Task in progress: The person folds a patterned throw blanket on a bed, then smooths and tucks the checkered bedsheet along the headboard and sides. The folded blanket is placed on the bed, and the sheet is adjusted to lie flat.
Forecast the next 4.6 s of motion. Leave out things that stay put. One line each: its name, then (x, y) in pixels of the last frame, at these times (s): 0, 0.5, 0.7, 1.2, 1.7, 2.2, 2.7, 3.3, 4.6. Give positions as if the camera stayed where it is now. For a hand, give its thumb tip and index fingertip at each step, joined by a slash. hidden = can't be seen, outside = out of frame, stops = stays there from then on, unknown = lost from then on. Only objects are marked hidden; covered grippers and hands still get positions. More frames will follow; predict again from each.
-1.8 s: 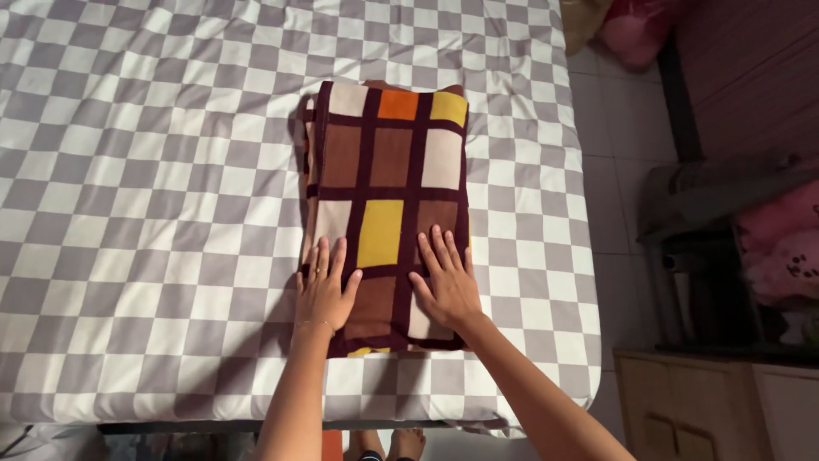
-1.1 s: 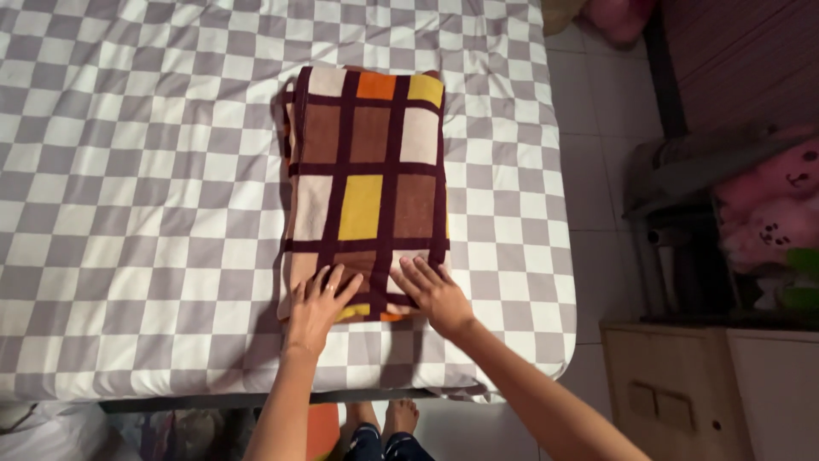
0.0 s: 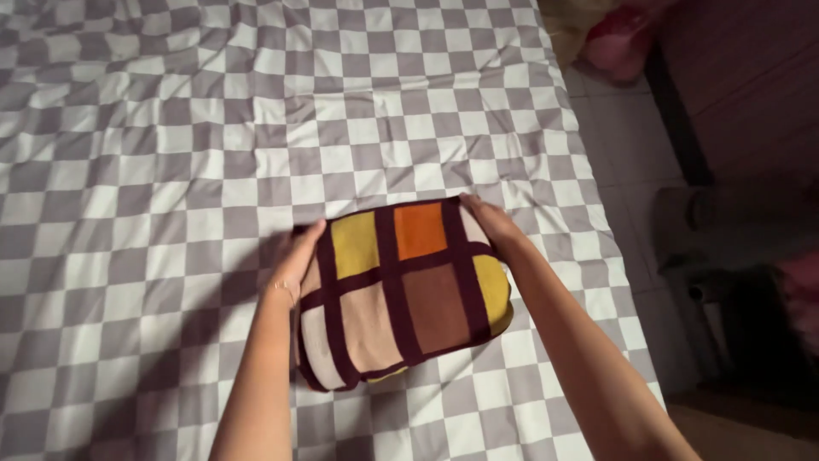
brown, orange and yellow patterned blanket: (399, 289) (360, 242) (357, 246) (379, 239) (387, 224) (374, 222) (399, 256) (380, 262) (460, 282)
left hand: (321, 223)/(301, 222) (387, 211)/(359, 173) (393, 218)/(371, 181) (344, 201)/(344, 188) (310, 287)/(299, 280) (309, 276)/(309, 276) (305, 316)/(298, 315) (300, 266)/(299, 293) (362, 269)/(384, 288)
right hand: (464, 194)/(457, 206) (416, 199)/(440, 170) (435, 211)/(441, 193) (419, 203)/(433, 183) (490, 241)/(486, 252) (440, 231)/(448, 212) (482, 272)/(481, 269) (457, 225)/(476, 225) (474, 172)/(495, 194)

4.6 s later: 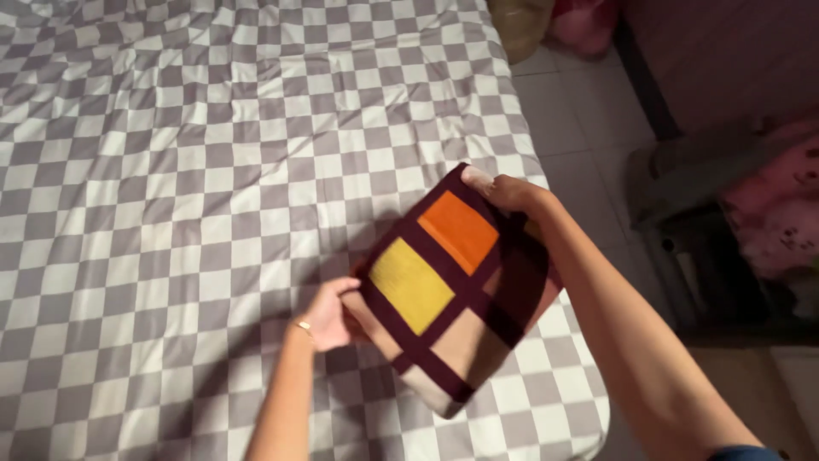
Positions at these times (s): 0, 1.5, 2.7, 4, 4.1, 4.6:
brown, orange and yellow patterned blanket: (454, 288) (428, 269) (563, 453) (563, 453) (563, 453) hidden
left hand: (356, 278)/(379, 297) (355, 257)/(338, 268) (384, 213)/(365, 178) (149, 284)/(87, 211) (36, 320)/outside unknown
right hand: (465, 177)/(489, 198) (458, 249)/(478, 218) (392, 212)/(401, 171) (399, 193)/(397, 107) (329, 179)/(314, 78) outside

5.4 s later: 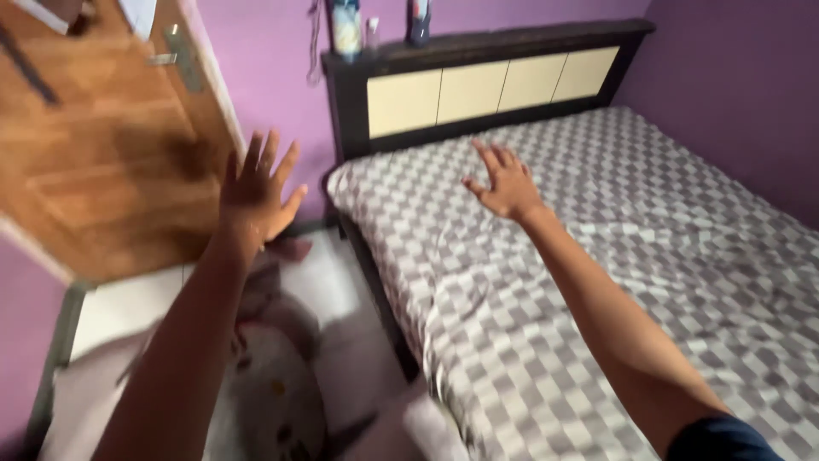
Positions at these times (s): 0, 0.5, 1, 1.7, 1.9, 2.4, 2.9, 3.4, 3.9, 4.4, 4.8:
grey and white checkered bedsheet: (601, 282) (601, 282) (601, 282) (601, 282) (601, 282) (451, 144) (437, 152) (429, 150) (433, 158) (439, 161) (428, 156)
left hand: (302, 193)/(294, 147) (299, 143)/(289, 106) (284, 99)/(275, 71) (343, 105)/(337, 84) (354, 113)/(348, 97) (369, 135)/(361, 132) (365, 143)/(359, 151) (362, 144)/(347, 153) (359, 146)/(349, 148) (352, 163)/(348, 168) (332, 162)/(329, 167)
right hand: (463, 180)/(476, 141) (423, 123)/(432, 91) (399, 105)/(410, 81) (398, 103)/(407, 86) (399, 113)/(406, 98) (382, 137)/(384, 128) (373, 139)/(379, 132) (367, 142)/(371, 141) (367, 146)/(373, 152) (366, 146)/(369, 146) (362, 137)/(367, 141)

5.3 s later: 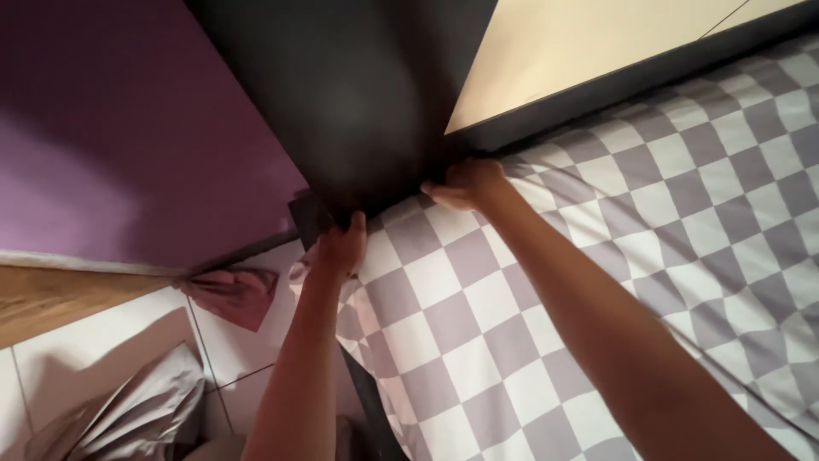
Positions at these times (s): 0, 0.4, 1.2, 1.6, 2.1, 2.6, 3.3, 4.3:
grey and white checkered bedsheet: (601, 269) (613, 268) (613, 267) (640, 268) (757, 294) (780, 299) (718, 287) (692, 298)
left hand: (356, 216)/(342, 232) (356, 227)/(354, 225) (336, 223)/(333, 230) (328, 225)/(312, 216) (467, 223)/(443, 180) (544, 255)/(499, 202) (531, 228)/(489, 208) (499, 228)/(487, 228)
right hand: (423, 188)/(453, 195) (440, 178)/(451, 179) (425, 183)/(435, 183) (446, 191)/(450, 171) (598, 219)/(591, 216) (552, 225)/(560, 204) (527, 203)/(531, 184) (510, 213)/(515, 201)

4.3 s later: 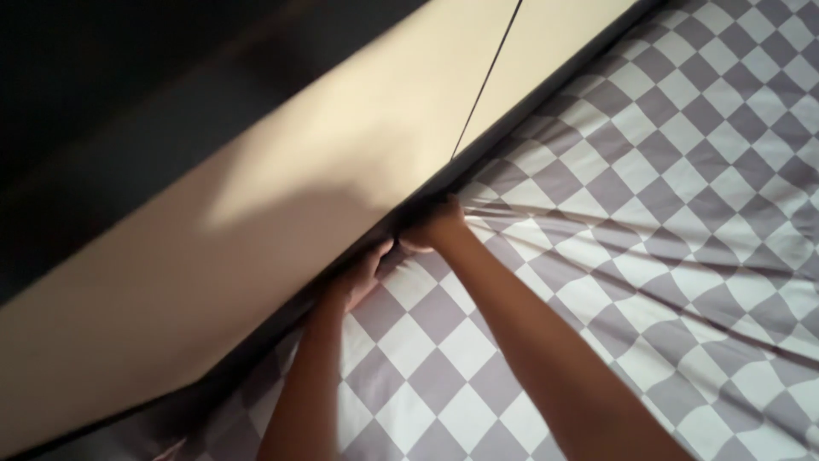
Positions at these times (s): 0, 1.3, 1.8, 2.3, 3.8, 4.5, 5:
grey and white checkered bedsheet: (601, 275) (570, 268) (636, 280) (676, 289) (644, 283) (643, 282) (652, 298)
left hand: (395, 248)/(391, 247) (355, 286)/(320, 284) (323, 332)/(321, 334) (533, 245)/(473, 191) (499, 230)/(490, 220) (508, 247)/(471, 218) (411, 261)/(397, 240)
right hand: (396, 234)/(404, 215) (384, 232)/(402, 194) (505, 201)/(502, 194) (510, 198)/(512, 157) (471, 204)/(483, 170) (467, 209)/(475, 208) (421, 251)/(426, 246)

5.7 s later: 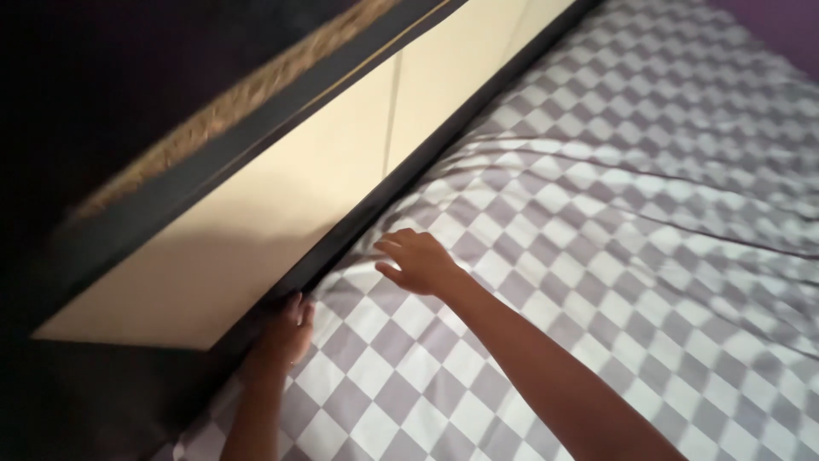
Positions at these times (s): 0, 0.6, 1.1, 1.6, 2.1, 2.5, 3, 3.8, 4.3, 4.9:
left hand: (311, 303)/(300, 295) (473, 291)/(474, 204) outside unknown
right hand: (377, 268)/(377, 252) (665, 269)/(671, 205) outside unknown

